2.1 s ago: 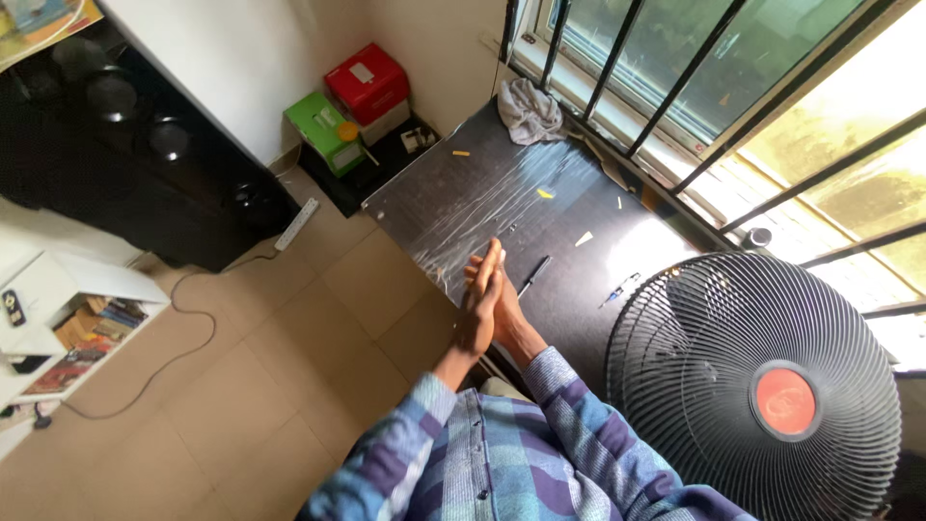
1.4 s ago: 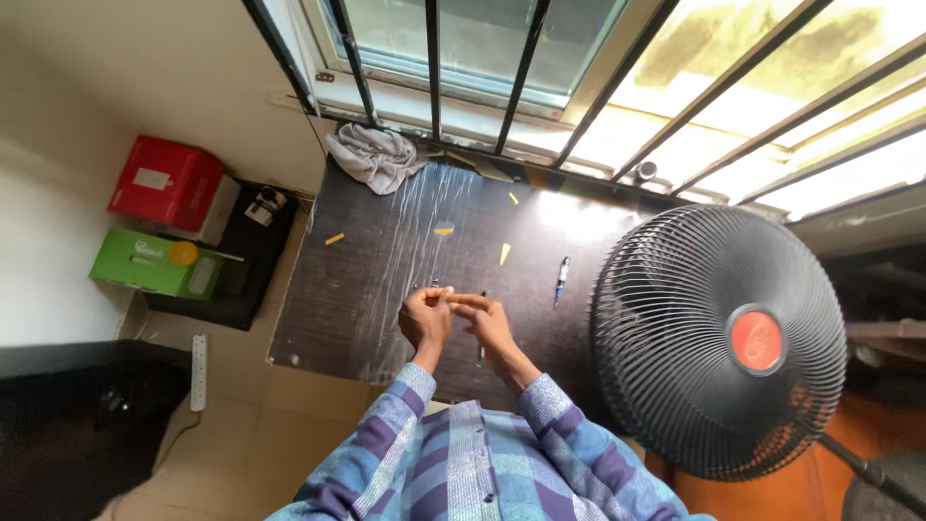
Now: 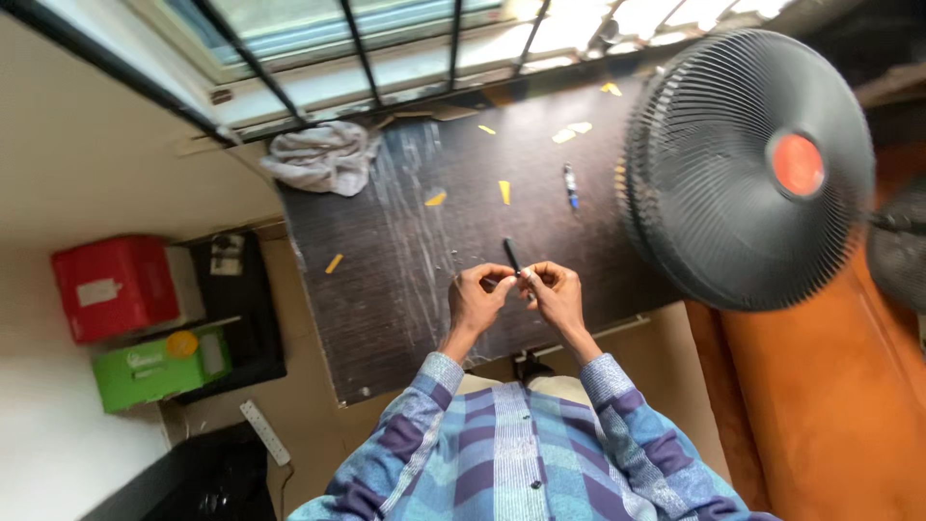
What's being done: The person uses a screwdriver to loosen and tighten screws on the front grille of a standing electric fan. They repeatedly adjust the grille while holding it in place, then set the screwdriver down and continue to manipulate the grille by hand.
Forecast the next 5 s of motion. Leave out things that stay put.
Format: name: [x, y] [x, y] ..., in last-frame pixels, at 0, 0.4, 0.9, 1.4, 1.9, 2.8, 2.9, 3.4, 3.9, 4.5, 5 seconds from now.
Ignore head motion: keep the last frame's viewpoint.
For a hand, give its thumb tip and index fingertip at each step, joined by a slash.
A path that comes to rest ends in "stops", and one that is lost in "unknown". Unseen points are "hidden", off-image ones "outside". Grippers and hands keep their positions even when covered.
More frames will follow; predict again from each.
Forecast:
black standing fan with red center cap: [764, 168] [764, 168] [764, 168] [764, 168] [764, 168] [795, 175] [794, 180] [815, 185] stops
left hand: [512, 278]/[509, 273] [610, 302]/[607, 295] [691, 345]/[687, 338] [667, 287]/[666, 288] [623, 212]/[623, 214] [618, 199]/[619, 201] [616, 202]/[618, 204] [657, 203]/[658, 211] [666, 205]/[669, 214] [672, 208]/[676, 216] [654, 207]/[661, 218]
right hand: [524, 271]/[521, 276] [617, 296]/[616, 297] [690, 329]/[678, 330] [676, 287]/[662, 289] [676, 206]/[690, 184] [666, 234]/[717, 152] [665, 237]/[712, 157] [701, 211]/[699, 197] [701, 205]/[691, 200] [695, 208]/[686, 204] [690, 210]/[684, 201]

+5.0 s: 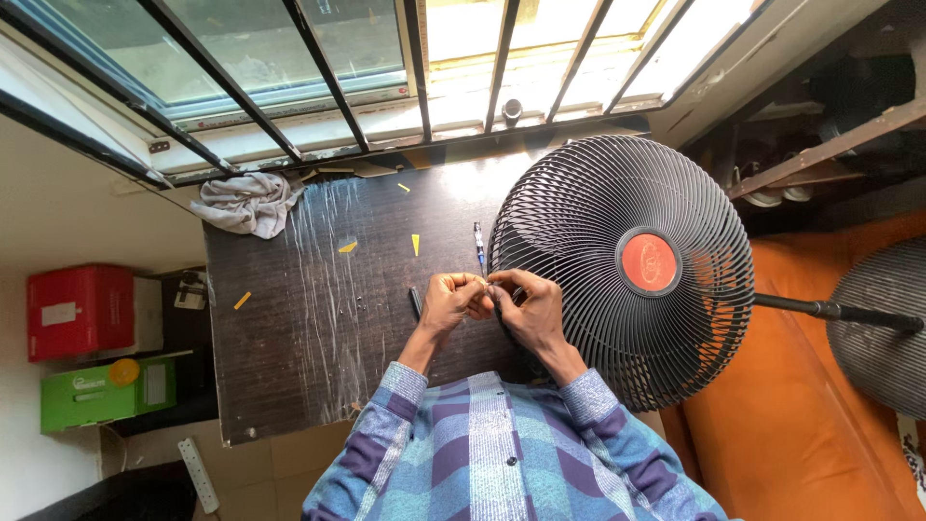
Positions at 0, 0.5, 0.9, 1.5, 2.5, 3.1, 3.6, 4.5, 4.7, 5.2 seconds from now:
left hand: [479, 281]/[488, 291] [475, 268]/[480, 277] [480, 269]/[481, 281] [481, 269]/[477, 289] [485, 270]/[484, 273] [485, 271]/[484, 269] [485, 271]/[484, 269] [401, 304]/[404, 302] [376, 316]/[379, 312] [359, 326]/[365, 320]
right hand: [496, 287]/[492, 278] [484, 295]/[514, 238] [487, 295]/[514, 238] [489, 295]/[514, 238] [490, 296]/[515, 239] [489, 298]/[516, 241] [489, 298]/[515, 241] [427, 310]/[433, 307] [433, 309]/[440, 309] [457, 287]/[473, 265]

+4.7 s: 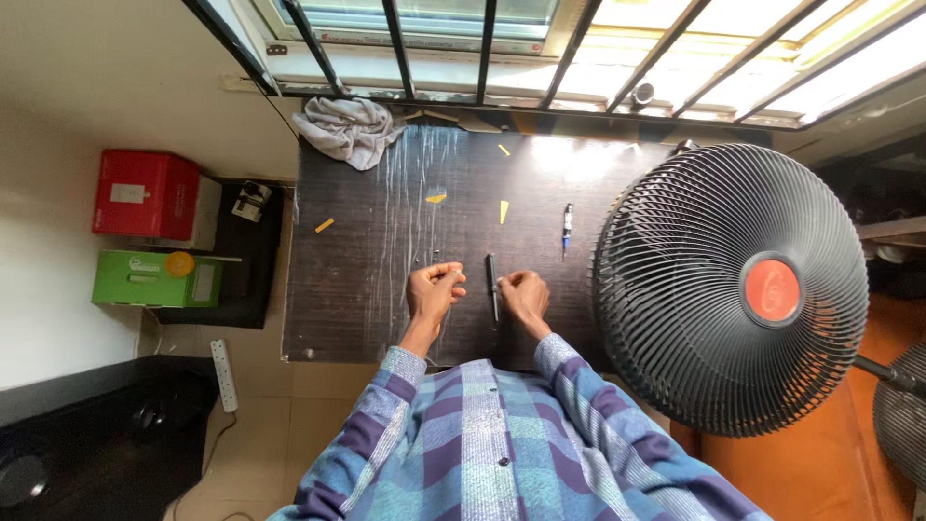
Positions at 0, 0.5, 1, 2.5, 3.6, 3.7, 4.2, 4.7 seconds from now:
small blue and clear screwdriver: [567, 227] [557, 230] [519, 275] [667, 275] [670, 262] [668, 261] [660, 260] [649, 256]
left hand: [458, 270]/[460, 267] [439, 276]/[444, 272] [461, 279]/[464, 275] [606, 280]/[610, 276] [588, 264]/[586, 257] stops
right hand: [504, 278]/[510, 279] [530, 262]/[552, 245] [518, 287]/[528, 277] [637, 272]/[634, 266] [640, 257]/[647, 254] [640, 256]/[646, 252] [633, 257]/[639, 253] [628, 253]/[637, 249]

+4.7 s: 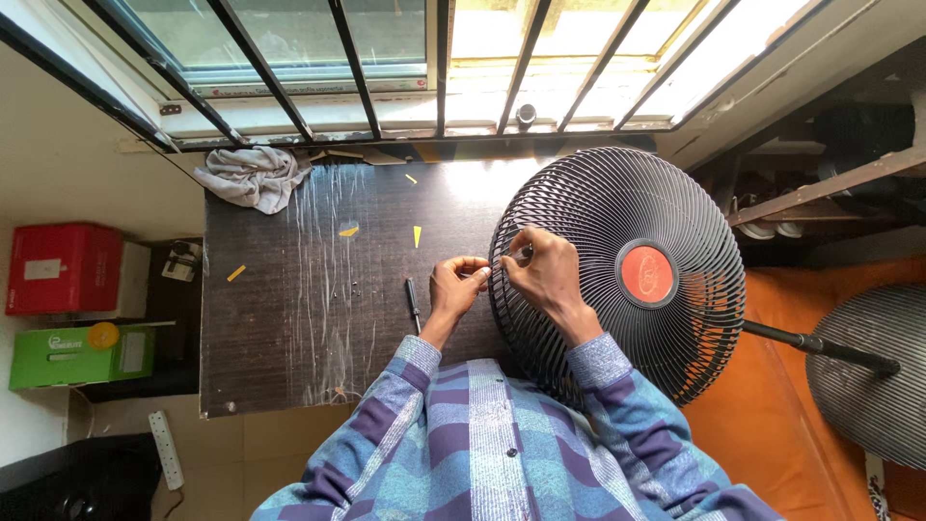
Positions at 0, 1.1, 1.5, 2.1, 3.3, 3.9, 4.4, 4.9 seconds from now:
right hand: [509, 255]/[516, 251] [504, 251]/[509, 241] [516, 259]/[506, 235] [505, 254]/[507, 234] [510, 257]/[505, 230] [504, 252]/[508, 239] [512, 264]/[497, 228] [505, 257]/[506, 231]

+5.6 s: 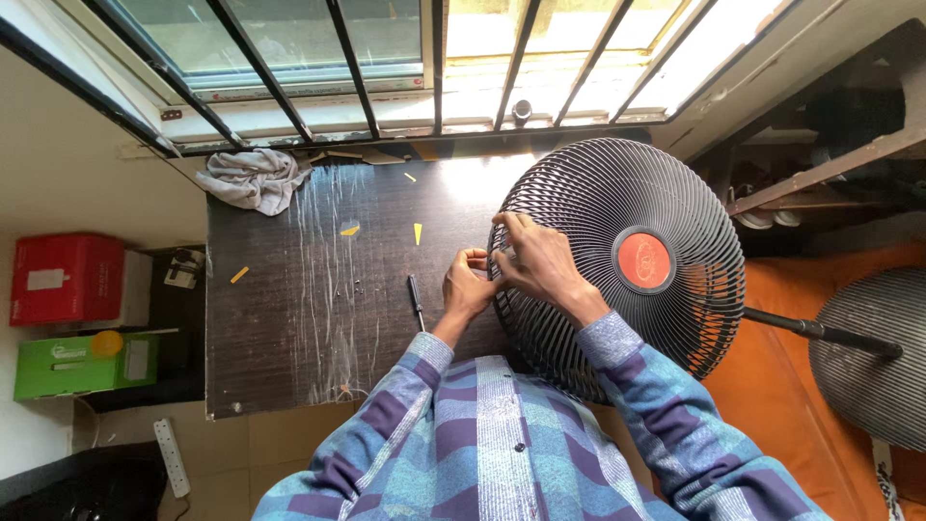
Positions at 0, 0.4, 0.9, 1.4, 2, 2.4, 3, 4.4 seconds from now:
right hand: [502, 253]/[499, 221] [509, 255]/[491, 232] [500, 251]/[500, 238] [507, 254]/[487, 225] [504, 236]/[507, 238] [511, 252]/[496, 235] [498, 251]/[500, 249] [510, 241]/[511, 241]

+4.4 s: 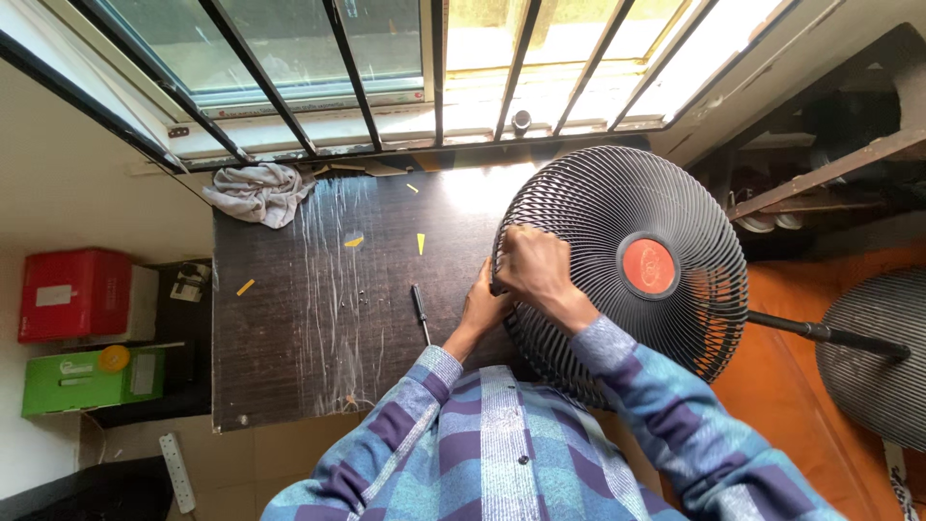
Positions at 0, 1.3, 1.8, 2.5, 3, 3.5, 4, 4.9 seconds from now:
small blue and clear screwdriver: hidden [431, 282] [419, 279] [403, 278] [404, 293] [418, 269] stops
left hand: [521, 286]/[494, 254] [426, 296]/[423, 289] [412, 296]/[408, 291] [403, 304]/[400, 300] [377, 317]/[367, 301] [364, 359]/[340, 321] [366, 372]/[346, 322] [364, 369]/[340, 322]
right hand: [513, 248]/[514, 248] [447, 273]/[429, 262] [443, 263]/[423, 260] [418, 268]/[405, 257] [421, 286]/[418, 289] [438, 280]/[430, 281] [367, 291]/[369, 287] [379, 297]/[379, 305]

